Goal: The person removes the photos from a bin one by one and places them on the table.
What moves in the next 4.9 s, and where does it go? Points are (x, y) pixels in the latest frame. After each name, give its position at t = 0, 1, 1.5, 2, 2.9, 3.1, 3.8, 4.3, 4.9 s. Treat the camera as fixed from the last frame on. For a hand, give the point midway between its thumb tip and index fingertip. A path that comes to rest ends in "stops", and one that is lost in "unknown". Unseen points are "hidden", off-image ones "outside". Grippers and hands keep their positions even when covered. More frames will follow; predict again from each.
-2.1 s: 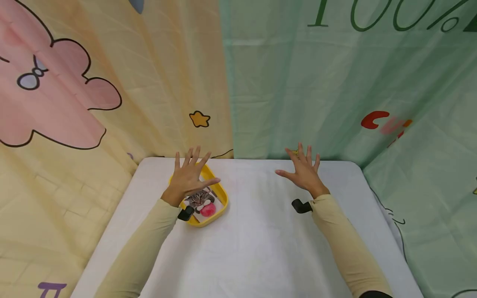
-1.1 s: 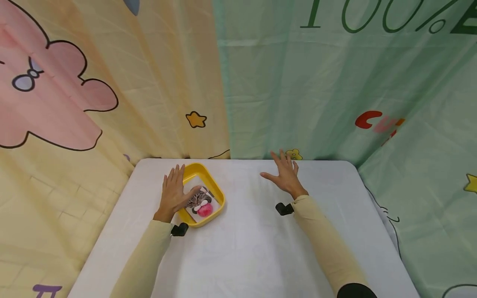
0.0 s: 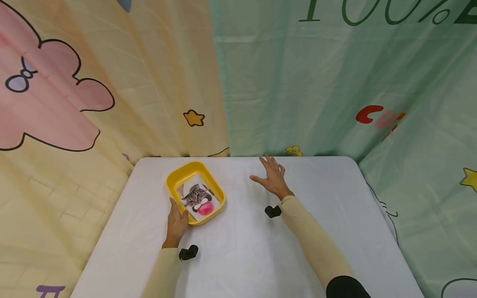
yellow plastic bin: (196, 194) (205, 196) (212, 197) (216, 199) stops
photo of tabby cat with pink ball: (200, 201) (200, 201) (200, 201) (200, 201) (200, 201) (200, 201) (200, 201) (211, 207) (211, 210)
left hand: (175, 205) (181, 203) (187, 201) (192, 201) (202, 211) stops
right hand: (254, 167) (254, 172) (260, 168) (266, 164) (239, 175) (232, 178) (214, 192) (209, 195) (210, 202)

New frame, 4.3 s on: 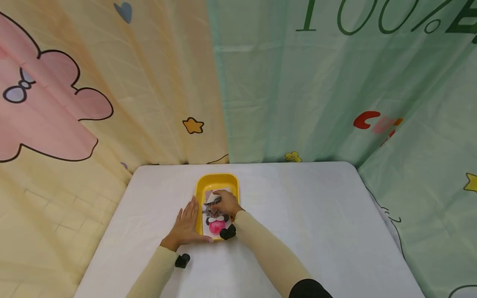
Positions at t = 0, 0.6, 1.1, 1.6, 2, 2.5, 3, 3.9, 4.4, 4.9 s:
photo of tabby cat with pink ball: (217, 216) (215, 219) (215, 219) (214, 217) (215, 214) (225, 201) (254, 186) (258, 194) stops
right hand: (209, 202) (210, 209) (211, 207) (212, 202) (216, 200) (230, 187) (259, 172) (261, 173) (244, 178) (222, 187)

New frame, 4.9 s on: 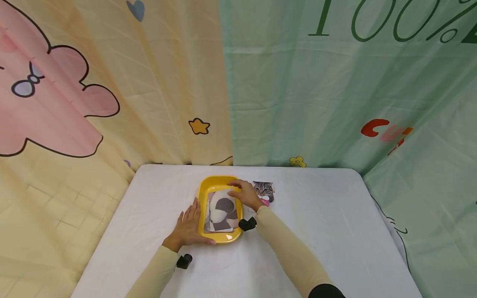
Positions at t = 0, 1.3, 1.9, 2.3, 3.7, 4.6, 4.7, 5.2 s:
photo of gray and white round shapes: (223, 209) (218, 218) (217, 220) (218, 218) (245, 204) (288, 200) stops
right hand: (226, 189) (213, 206) (214, 202) (217, 202) (250, 187) (291, 184) (292, 184) (293, 181)

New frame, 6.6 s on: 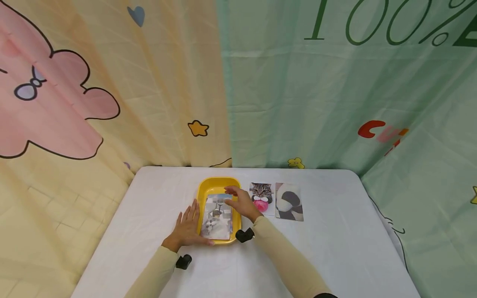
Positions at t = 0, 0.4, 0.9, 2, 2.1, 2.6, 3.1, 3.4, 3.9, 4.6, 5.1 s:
photo of white cat with hat: (217, 219) (217, 219) (216, 221) (215, 222) (215, 222) (215, 221) (215, 222) (222, 214) (252, 206) (307, 202) (318, 203)
right hand: (222, 195) (211, 201) (213, 207) (211, 207) (211, 207) (211, 205) (216, 204) (227, 198) (254, 189) (309, 185) (322, 188)

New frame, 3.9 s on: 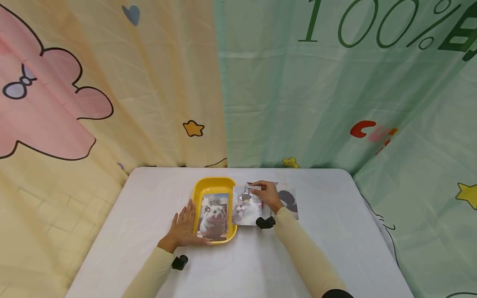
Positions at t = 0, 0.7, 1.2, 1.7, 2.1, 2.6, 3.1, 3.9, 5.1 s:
photo of white cat with hat: (247, 205) (301, 200) (313, 202) stops
right hand: (249, 189) (304, 184) (316, 187) (307, 181) (278, 182) (244, 187) (219, 195) (209, 212) (211, 208)

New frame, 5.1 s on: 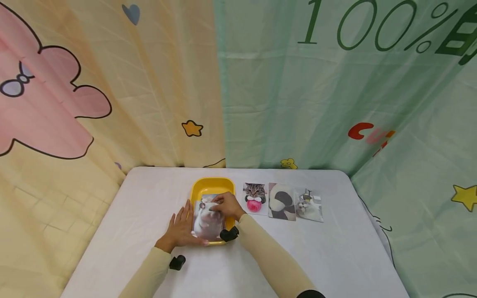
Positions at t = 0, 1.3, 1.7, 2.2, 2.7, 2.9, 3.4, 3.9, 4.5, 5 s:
photo of fluffy white cat: (209, 220) (254, 236) stops
pale cat photo with pink corner: hidden (211, 218) (211, 218) (211, 218) (210, 219) (210, 219) (210, 219) (210, 218) (212, 217) (232, 205)
right hand: (208, 208) (254, 218) (255, 215) (227, 199) (207, 202) (206, 205) (204, 206) (207, 203) (215, 198) (240, 188)

